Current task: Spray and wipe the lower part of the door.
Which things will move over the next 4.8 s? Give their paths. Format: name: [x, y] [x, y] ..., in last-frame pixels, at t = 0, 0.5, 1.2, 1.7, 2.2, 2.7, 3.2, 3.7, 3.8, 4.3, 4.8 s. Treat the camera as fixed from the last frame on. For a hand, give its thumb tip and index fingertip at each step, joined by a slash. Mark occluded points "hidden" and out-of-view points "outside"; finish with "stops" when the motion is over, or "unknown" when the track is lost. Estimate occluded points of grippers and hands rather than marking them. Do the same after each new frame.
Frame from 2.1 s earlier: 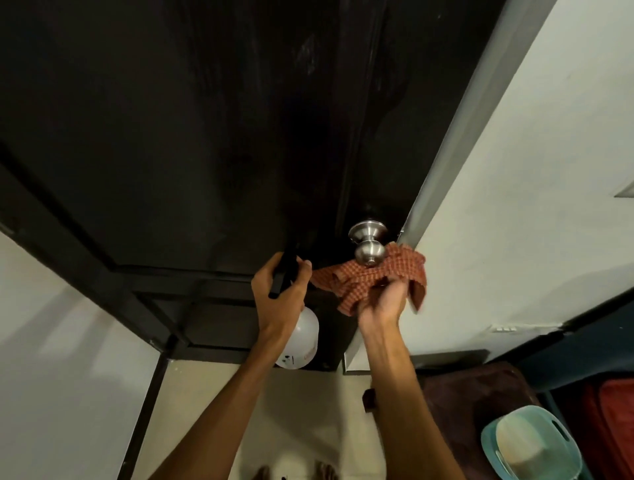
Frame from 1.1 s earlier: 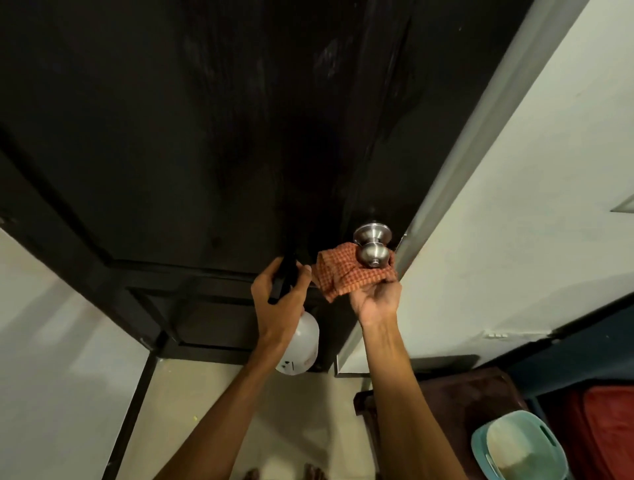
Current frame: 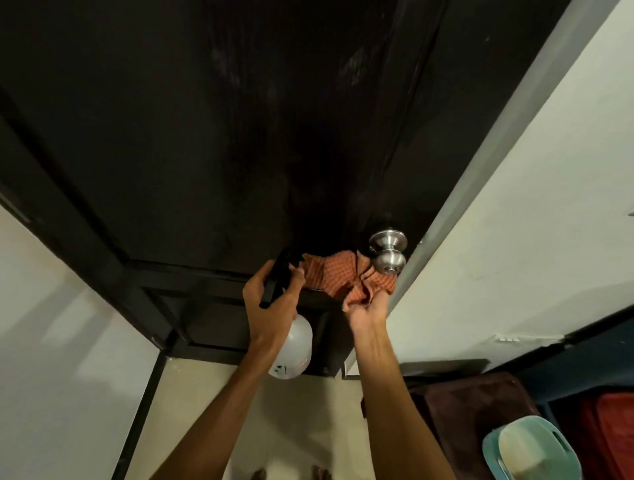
white spray bottle with black trigger: [290, 335] [285, 335] [303, 331] [325, 321] [331, 328] [321, 337] [319, 334] [313, 336] [313, 333] [306, 319] [307, 296]
orange checkered cloth: [364, 252] [334, 249] [407, 246] [387, 235] [376, 262] [398, 241] [404, 242] [411, 243] [384, 243] [396, 186] [369, 187]
left hand: [297, 271]/[297, 272] [294, 271]/[296, 270] [314, 267]/[314, 269] [335, 257]/[335, 262] [341, 263]/[347, 265] [329, 271]/[331, 274] [327, 268]/[327, 273] [320, 269]/[320, 272] [320, 267]/[321, 270] [311, 248]/[312, 254] [312, 222]/[313, 233]

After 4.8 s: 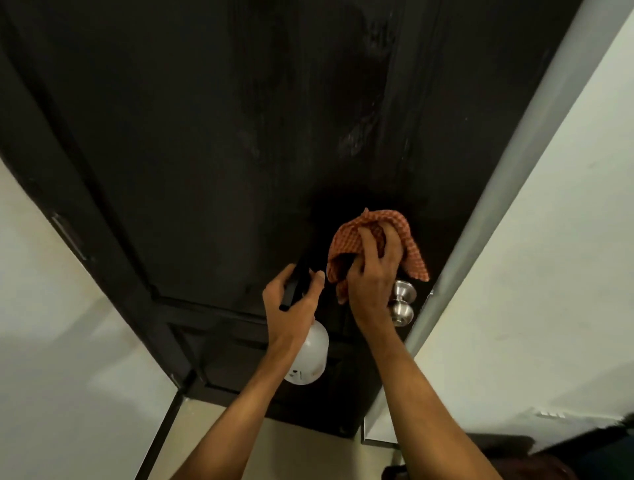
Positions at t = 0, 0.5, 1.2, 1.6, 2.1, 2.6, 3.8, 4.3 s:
white spray bottle with black trigger: [308, 343] [266, 338] [285, 362] [307, 368] [316, 381] [306, 378] stops
orange checkered cloth: [374, 240] [355, 262] [387, 299] [404, 326] [418, 306] [403, 300] [387, 294] [385, 295]
left hand: [318, 272]/[318, 282] [295, 275]/[290, 280] [317, 301]/[312, 309] [337, 307]/[332, 314] [348, 318]/[345, 323] [334, 315]/[330, 321] [328, 310]/[326, 315] [334, 312]/[332, 316]
right hand: [363, 250]/[365, 230] [371, 270]/[379, 246] [397, 315]/[400, 293] [405, 331]/[389, 317] [386, 317]/[408, 301] [416, 305]/[427, 290] [360, 327]/[365, 311] [375, 318]/[390, 293]

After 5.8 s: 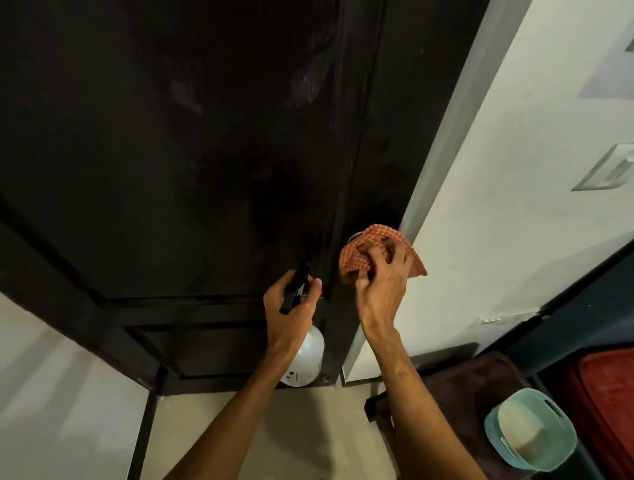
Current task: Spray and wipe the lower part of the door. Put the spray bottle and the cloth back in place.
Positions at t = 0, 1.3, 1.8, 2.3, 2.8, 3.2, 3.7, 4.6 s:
white spray bottle with black trigger: [303, 345] outside outside outside outside outside outside outside
orange checkered cloth: [376, 250] [231, 419] outside outside outside outside outside outside
left hand: [316, 280]/[317, 284] [173, 472]/[160, 461] outside outside outside outside outside [334, 381]/[318, 339]
right hand: [360, 271]/[366, 246] [238, 446]/[215, 436] outside outside outside outside outside [373, 391]/[371, 356]

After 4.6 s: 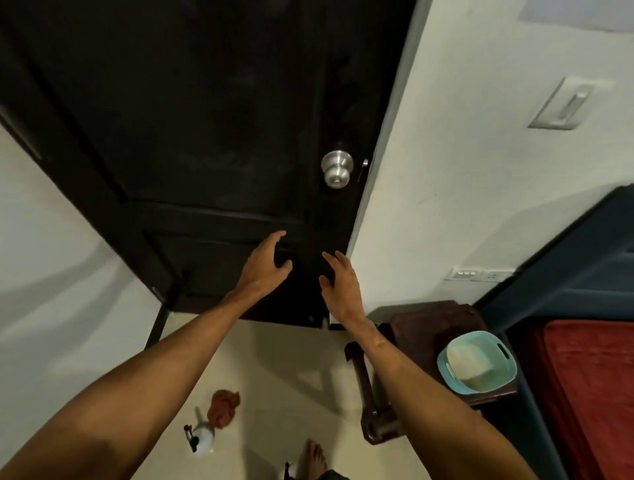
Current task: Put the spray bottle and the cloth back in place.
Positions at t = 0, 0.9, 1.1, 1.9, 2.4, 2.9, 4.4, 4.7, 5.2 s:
white spray bottle with black trigger: [199, 439] [199, 439] [199, 439] [199, 439] [199, 439] [199, 439] [202, 439] [197, 427] [243, 366]
orange checkered cloth: [223, 408] [223, 408] [223, 408] [223, 408] [223, 408] [223, 408] [225, 410] [231, 394] [300, 332]
dark wooden door with silver knob: [228, 129] [248, 100] [251, 98] [251, 94] [224, 110] stops
left hand: [290, 263]/[283, 232] [348, 169]/[338, 177] [347, 161]/[339, 172] [348, 149]/[342, 163] [320, 159]/[306, 157] [219, 296]/[201, 271] [202, 427]/[189, 418] [201, 413]/[186, 398] [251, 351]/[242, 327]
right hand: [322, 278]/[325, 253] [349, 210]/[353, 194] [351, 209]/[351, 192] [344, 206]/[348, 184] [342, 195]/[354, 175] [274, 285]/[283, 259] [226, 414]/[218, 408] [236, 402]/[223, 390] [297, 356]/[294, 332]

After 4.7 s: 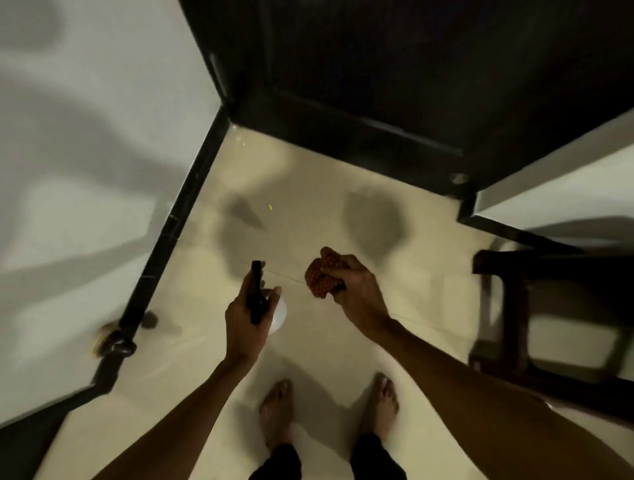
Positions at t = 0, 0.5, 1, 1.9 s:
white spray bottle with black trigger: [268, 307] hidden hidden outside
orange checkered cloth: [324, 273] hidden hidden outside

